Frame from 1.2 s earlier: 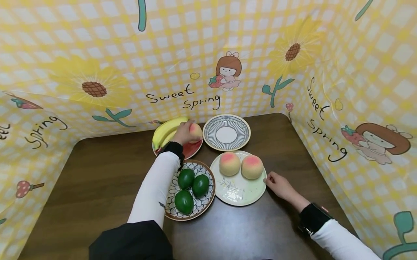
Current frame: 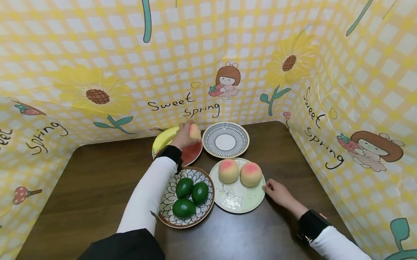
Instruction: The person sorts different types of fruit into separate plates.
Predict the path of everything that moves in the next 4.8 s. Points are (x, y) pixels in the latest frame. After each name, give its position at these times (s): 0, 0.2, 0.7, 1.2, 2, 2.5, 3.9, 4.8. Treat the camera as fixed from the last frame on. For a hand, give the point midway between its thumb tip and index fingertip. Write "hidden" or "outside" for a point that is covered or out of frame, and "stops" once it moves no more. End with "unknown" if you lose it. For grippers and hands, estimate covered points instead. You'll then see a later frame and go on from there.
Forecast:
pink and yellow peach: (194, 133) (198, 128) (229, 152) (243, 193) (242, 195) (238, 197) stops
yellow banana: (164, 136) (164, 136) (164, 136) (164, 136) (164, 136) (164, 136) (171, 132) (195, 122)
left hand: (191, 131) (195, 127) (227, 154) (242, 192) (240, 197) (229, 173) (161, 135) (189, 125)
right hand: (257, 188) (257, 188) (257, 188) (258, 186) (257, 186) (259, 182) (239, 147) (239, 146)

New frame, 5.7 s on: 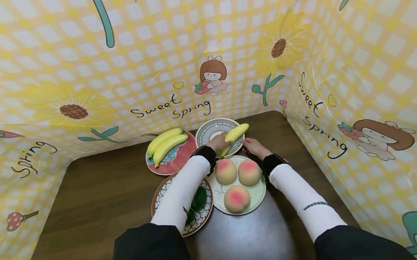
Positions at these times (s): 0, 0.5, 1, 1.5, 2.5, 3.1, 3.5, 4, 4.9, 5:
yellow banana: (167, 145) (167, 145) (167, 145) (167, 145) (175, 142) (175, 144) (179, 140) (198, 132) (216, 133) (217, 134)
left hand: (223, 138) (223, 140) (221, 140) (205, 131) (166, 147) (165, 150) (172, 148) (190, 139) (208, 142) (210, 142)

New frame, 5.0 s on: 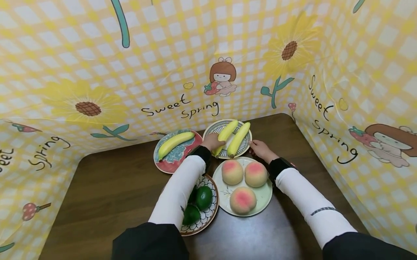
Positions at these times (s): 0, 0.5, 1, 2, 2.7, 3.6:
yellow banana: (174, 142) (174, 142) (174, 142) (177, 139) (175, 140) (182, 133)
left hand: (217, 142) (219, 140) (220, 139) (177, 130) (169, 142) (173, 139)

